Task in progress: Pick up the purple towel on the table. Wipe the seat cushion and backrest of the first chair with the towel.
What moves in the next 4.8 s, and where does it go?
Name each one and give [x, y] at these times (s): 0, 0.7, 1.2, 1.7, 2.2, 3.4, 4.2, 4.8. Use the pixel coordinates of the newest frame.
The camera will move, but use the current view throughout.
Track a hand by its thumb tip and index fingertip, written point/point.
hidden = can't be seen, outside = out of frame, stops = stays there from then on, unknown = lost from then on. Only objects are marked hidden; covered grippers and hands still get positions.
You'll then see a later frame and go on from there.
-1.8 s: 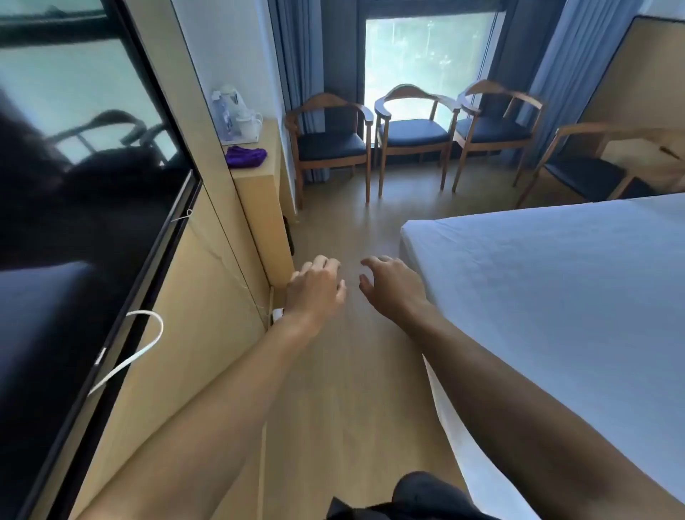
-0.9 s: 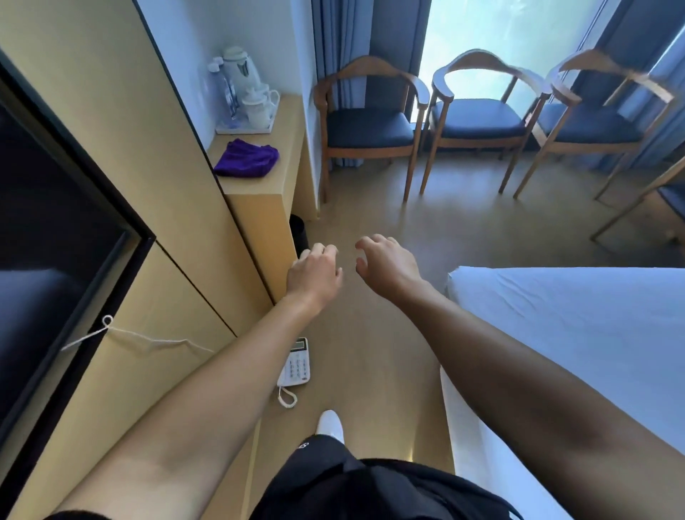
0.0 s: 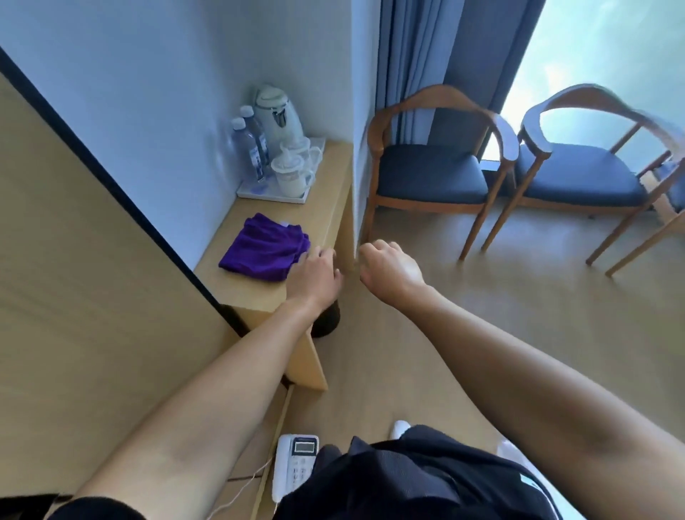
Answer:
purple towel: [264, 249] [263, 238] [269, 243] [303, 226] [394, 204] [459, 130] [462, 105] [462, 95]
left hand: [338, 267]/[333, 250] [268, 250]/[246, 234] [262, 252]/[256, 249] [296, 205]/[297, 206] [390, 183]/[395, 179] [469, 104]/[463, 107] [467, 89]/[472, 89] [460, 87]/[463, 83]
right hand: [365, 261]/[363, 252] [283, 232]/[278, 219] [287, 242]/[284, 228] [301, 230]/[308, 199] [405, 189]/[399, 179] [459, 118]/[474, 108] [465, 96]/[467, 91] [470, 83]/[472, 77]

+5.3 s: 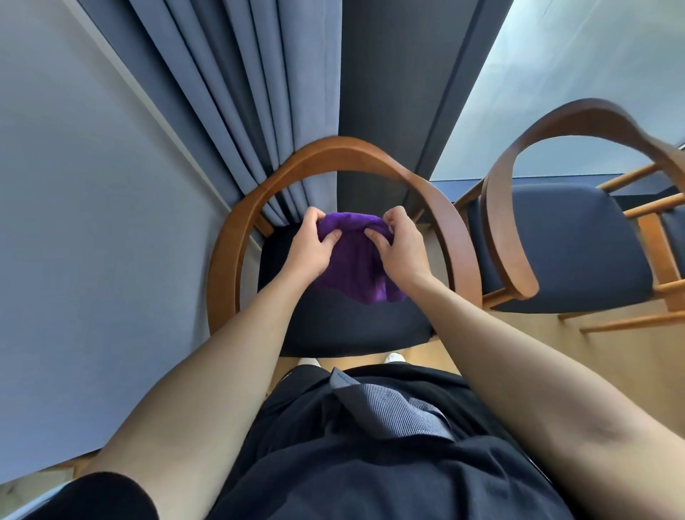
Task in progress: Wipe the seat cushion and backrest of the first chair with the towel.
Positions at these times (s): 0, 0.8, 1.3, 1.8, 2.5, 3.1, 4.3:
purple towel: [355, 255] [349, 273] [350, 277] [350, 278] [339, 260] [341, 273] [332, 226]
left hand: [338, 226]/[331, 223] [324, 264]/[322, 256] [342, 283]/[339, 270] [344, 287]/[338, 270] [334, 264]/[327, 248] [335, 288]/[330, 271] [325, 227]/[323, 214]
right hand: [371, 229]/[382, 226] [370, 255]/[375, 252] [354, 284]/[360, 268] [357, 285]/[358, 269] [347, 260]/[348, 252] [353, 283]/[351, 275] [333, 224]/[337, 217]

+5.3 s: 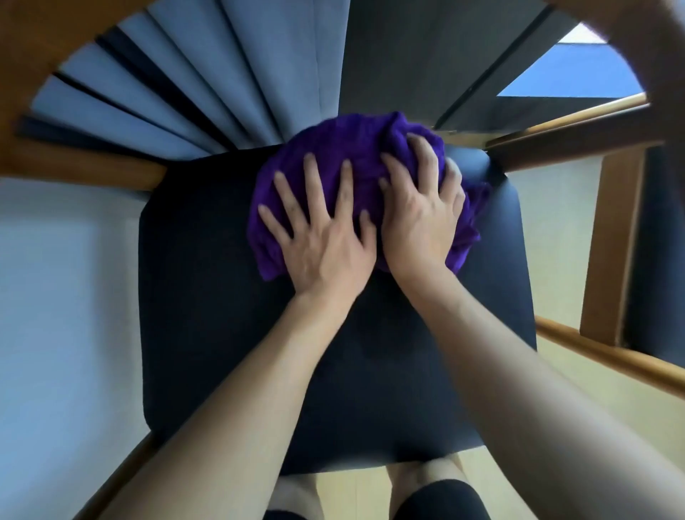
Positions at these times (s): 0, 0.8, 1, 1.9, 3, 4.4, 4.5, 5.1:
purple towel: [364, 188] [241, 175] [276, 172] [387, 287] [495, 249] [505, 338] [502, 326] [447, 331]
left hand: [360, 218]/[342, 168] [211, 202]/[188, 160] [260, 187]/[237, 140] [376, 356]/[373, 308] [480, 275]/[501, 240] [494, 334]/[519, 310] [497, 321]/[524, 290] [362, 371]/[374, 329]
right hand: [387, 179]/[390, 157] [246, 179]/[246, 142] [288, 177]/[291, 137] [414, 340]/[414, 312] [513, 275]/[523, 254] [497, 367]/[522, 345] [507, 345]/[532, 321] [416, 368]/[414, 342]

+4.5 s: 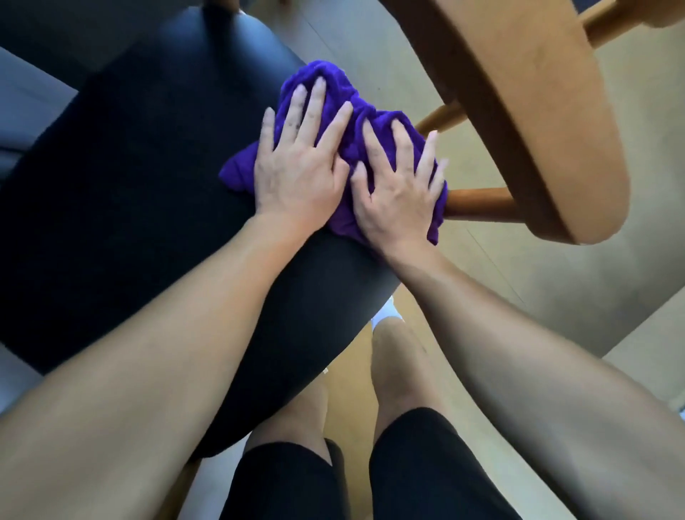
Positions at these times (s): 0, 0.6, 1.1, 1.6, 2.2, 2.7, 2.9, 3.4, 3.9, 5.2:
purple towel: [348, 155] [293, 200] [292, 206] [324, 245] [219, 308] [98, 349] [70, 365] [106, 351] [14, 304] [194, 416]
left hand: [334, 155]/[339, 107] [258, 290]/[246, 250] [270, 264]/[261, 252] [305, 317]/[297, 305] [252, 333]/[205, 324] [102, 362]/[55, 379] [76, 385]/[41, 401] [146, 356]/[110, 369] outside [220, 403]/[199, 444]
right hand: [363, 167]/[371, 129] [295, 252]/[283, 233] [295, 256]/[297, 226] [348, 302]/[330, 272] [270, 321]/[233, 277] [125, 342]/[76, 330] [79, 366]/[35, 359] [149, 344]/[105, 323] outside [152, 408]/[132, 424]

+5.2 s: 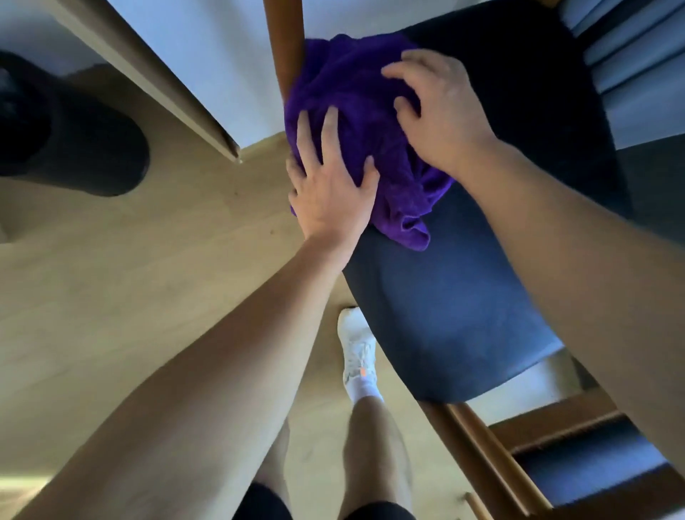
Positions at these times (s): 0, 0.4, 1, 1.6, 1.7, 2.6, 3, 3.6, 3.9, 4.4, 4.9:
purple towel: [364, 129] [357, 165] [367, 239] [359, 227] [382, 277] [378, 287] [416, 345] [385, 312] [381, 305] [443, 268] [460, 261]
left hand: [370, 161]/[331, 116] [378, 176]/[313, 149] [378, 281]/[347, 254] [388, 262]/[341, 232] [411, 309]/[367, 280] [401, 306]/[363, 277] [445, 372]/[400, 348] [404, 299]/[372, 275] [391, 310]/[369, 281] [447, 246]/[467, 198] [442, 214]/[445, 180]
right hand: [402, 102]/[388, 72] [394, 157]/[379, 134] [392, 197]/[382, 168] [396, 204]/[411, 163] [394, 209]/[412, 163] [422, 297]/[417, 266] [426, 316]/[417, 273] [426, 286]/[418, 259] [407, 288]/[412, 263] [529, 269]/[532, 248] [426, 237]/[456, 227]

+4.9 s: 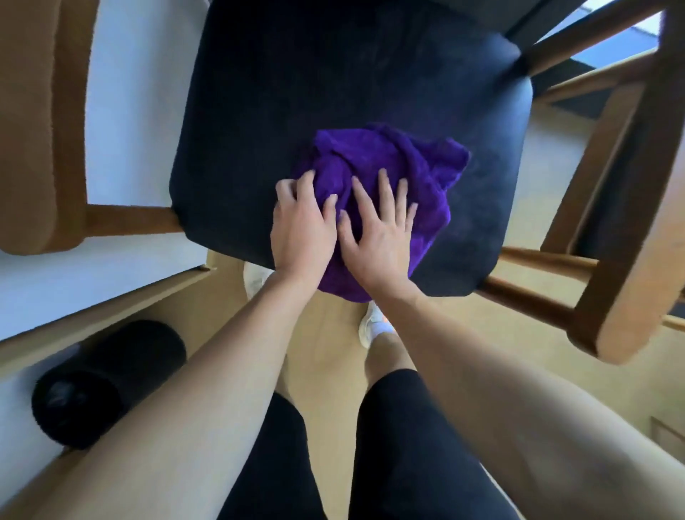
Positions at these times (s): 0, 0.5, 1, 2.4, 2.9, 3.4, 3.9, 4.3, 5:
purple towel: [380, 204] [426, 201] [450, 185] [489, 118] [467, 171] [500, 162] [467, 178] [473, 168] [474, 160]
left hand: [334, 195]/[313, 171] [421, 183]/[421, 166] [405, 162]/[415, 136] [395, 137]/[402, 113] [454, 154]/[455, 125] [491, 161]/[490, 121] [442, 187]/[469, 155] [477, 175]/[489, 149] [452, 200]/[449, 184]
right hand: [344, 215]/[357, 182] [438, 193]/[453, 159] [403, 179]/[445, 157] [489, 104]/[517, 99] [417, 191]/[457, 185] [458, 182]/[500, 173] [438, 219]/[468, 206] [478, 193]/[505, 178] [460, 207]/[479, 195]

